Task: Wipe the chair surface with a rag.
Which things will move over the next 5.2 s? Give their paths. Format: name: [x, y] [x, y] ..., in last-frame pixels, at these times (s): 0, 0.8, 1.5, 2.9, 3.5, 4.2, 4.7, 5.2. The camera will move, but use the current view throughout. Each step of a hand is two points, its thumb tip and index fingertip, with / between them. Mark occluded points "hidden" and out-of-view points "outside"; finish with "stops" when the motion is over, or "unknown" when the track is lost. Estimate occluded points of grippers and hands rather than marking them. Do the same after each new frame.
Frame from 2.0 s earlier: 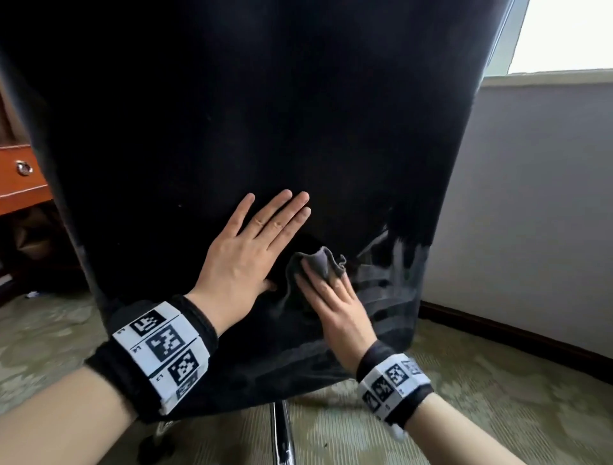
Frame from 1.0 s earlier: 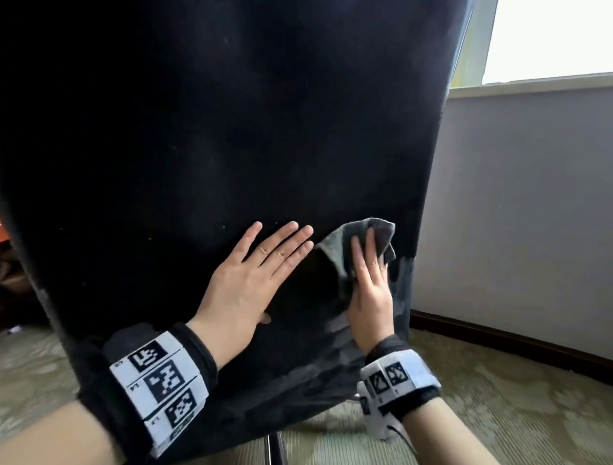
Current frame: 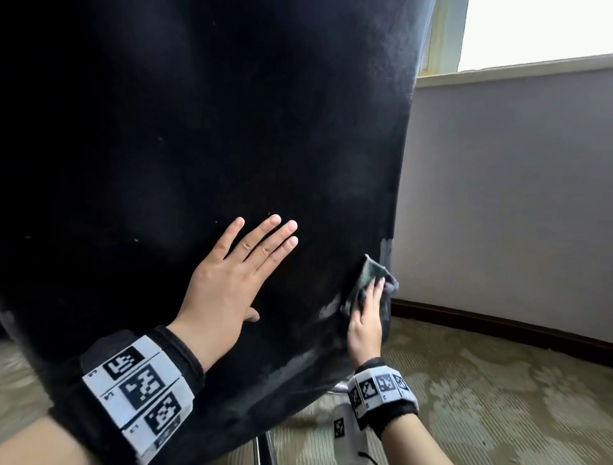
dark grey-green rag: [371, 286] [388, 232] [376, 309] [364, 329] [374, 295] [382, 321] [276, 316] [187, 346]
black swivel office chair: [206, 201] [213, 206] [207, 206] [215, 208] [233, 201] [238, 201] [206, 221] [190, 212]
left hand: [269, 306]/[290, 227] [279, 300]/[297, 226] [284, 299]/[301, 226] [228, 373]/[253, 303] [279, 352]/[314, 304] [250, 376]/[293, 311] [210, 409]/[218, 343] [245, 379]/[200, 334]
right hand: [356, 298]/[371, 273] [376, 238]/[390, 218] [368, 319]/[367, 312] [352, 334]/[351, 331] [365, 306]/[361, 303] [373, 323]/[371, 323] [273, 340]/[257, 308] [218, 371]/[188, 359]

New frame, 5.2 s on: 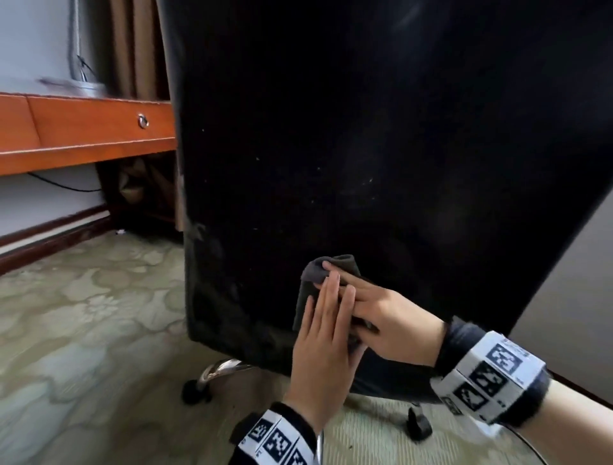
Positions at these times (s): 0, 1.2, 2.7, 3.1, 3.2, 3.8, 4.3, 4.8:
dark grey-green rag: [326, 285] [239, 249] hidden hidden hidden [240, 273] [195, 297] [241, 333]
black swivel office chair: [369, 168] [340, 169] hidden hidden hidden [305, 183] [308, 182] [312, 181]
left hand: [367, 334]/[345, 278] [266, 263]/[254, 223] unknown
right hand: [346, 316]/[321, 296] [395, 262]/[371, 227] unknown

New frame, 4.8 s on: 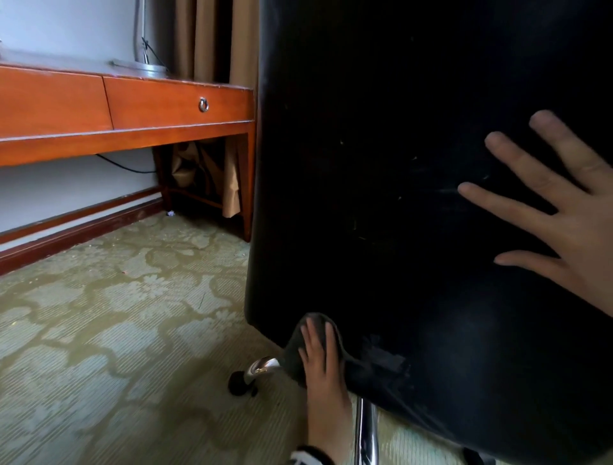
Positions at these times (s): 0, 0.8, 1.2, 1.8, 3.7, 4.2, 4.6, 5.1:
dark grey-green rag: [314, 347] [352, 323] [317, 330] [392, 378] [437, 373] [425, 223] [485, 124] outside
black swivel office chair: [431, 182] [437, 194] [442, 194] [452, 194] [486, 179] [513, 162] [547, 150] [570, 137]
left hand: [336, 350]/[322, 315] [372, 342]/[367, 296] [346, 332]/[317, 294] [379, 406]/[425, 378] [439, 407]/[461, 418] [418, 256]/[486, 234] [480, 178]/[583, 137] outside
right hand: [479, 243]/[458, 184] [475, 243]/[446, 170] [484, 246]/[455, 172] [470, 253]/[454, 174] [504, 328]/[446, 248] [537, 290]/[529, 184] [586, 293]/[577, 169] [599, 293]/[604, 156]

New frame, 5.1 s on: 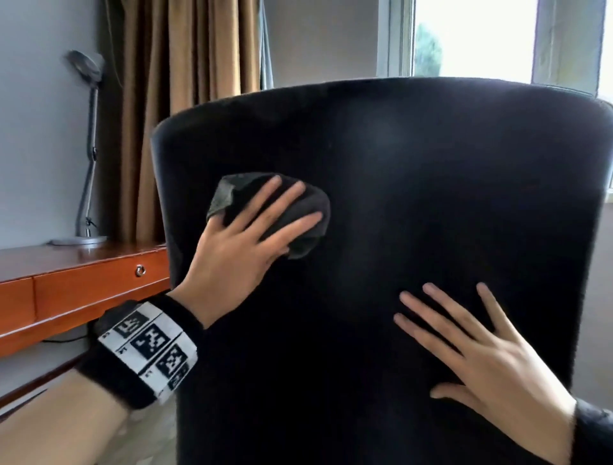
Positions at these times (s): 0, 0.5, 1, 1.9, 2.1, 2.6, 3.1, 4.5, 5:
dark grey-green rag: [273, 211] [193, 251] [239, 136] [340, 184] [333, 180] [337, 128] [358, 144] hidden [473, 213]
black swivel office chair: [378, 302] [370, 302] [384, 289] [377, 282] [377, 282] [375, 271] [373, 278] hidden [389, 378]
left hand: [280, 239]/[312, 207] [234, 269]/[226, 221] [277, 163]/[286, 106] [359, 238]/[321, 127] [292, 213]/[279, 121] [260, 217]/[239, 103] [257, 218]/[239, 99] unknown
right hand: [443, 416]/[398, 314] [433, 401]/[401, 316] [384, 312]/[374, 224] [362, 240]/[351, 188] [336, 221]/[352, 192] [303, 176]/[297, 125] [339, 194]/[317, 156] unknown

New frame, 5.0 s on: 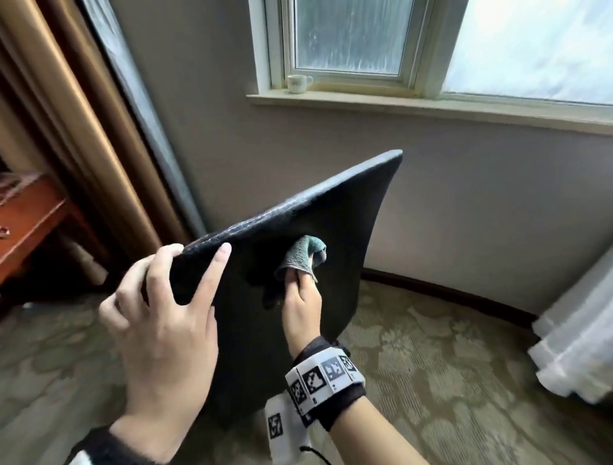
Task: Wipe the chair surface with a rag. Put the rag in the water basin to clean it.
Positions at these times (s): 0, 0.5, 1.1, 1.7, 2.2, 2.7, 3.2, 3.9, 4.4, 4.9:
dark grey-green rag: [302, 259] [328, 224] [353, 118] [231, 134] [74, 173] outside outside outside outside outside
black swivel office chair: [273, 302] [275, 295] [286, 298] [290, 287] [290, 287] [290, 287] hidden hidden hidden hidden
left hand: [194, 304]/[212, 248] [264, 327]/[285, 256] [341, 289]/[357, 235] [204, 129]/[242, 140] [43, 174]/[52, 167] outside outside outside outside outside
right hand: [291, 270]/[285, 260] [329, 217]/[313, 209] [371, 85]/[353, 75] [232, 104]/[225, 87] [75, 119]/[77, 169] outside outside outside outside outside

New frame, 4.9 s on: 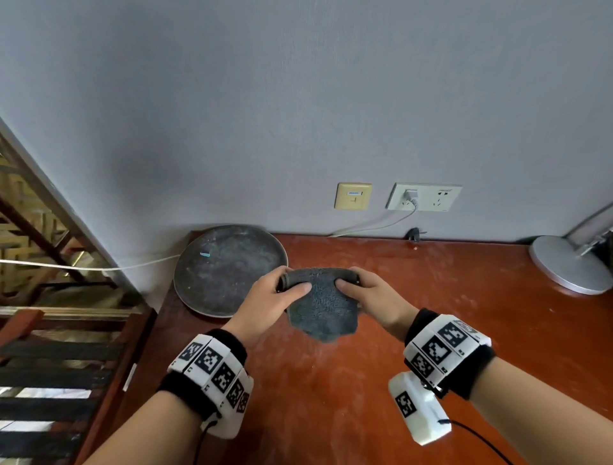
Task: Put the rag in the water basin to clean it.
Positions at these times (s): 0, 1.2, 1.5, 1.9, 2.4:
dark grey-green rag: [322, 303] [309, 291] [304, 288] [285, 284] [237, 285]
left hand: [309, 283]/[307, 283] [288, 294]/[296, 244] [281, 286]/[290, 276] [271, 257]/[275, 271] [233, 294]/[238, 267]
right hand: [334, 281]/[332, 284] [329, 289]/[314, 265] [330, 291]/[324, 281] [296, 263]/[298, 279] [250, 296]/[242, 276]

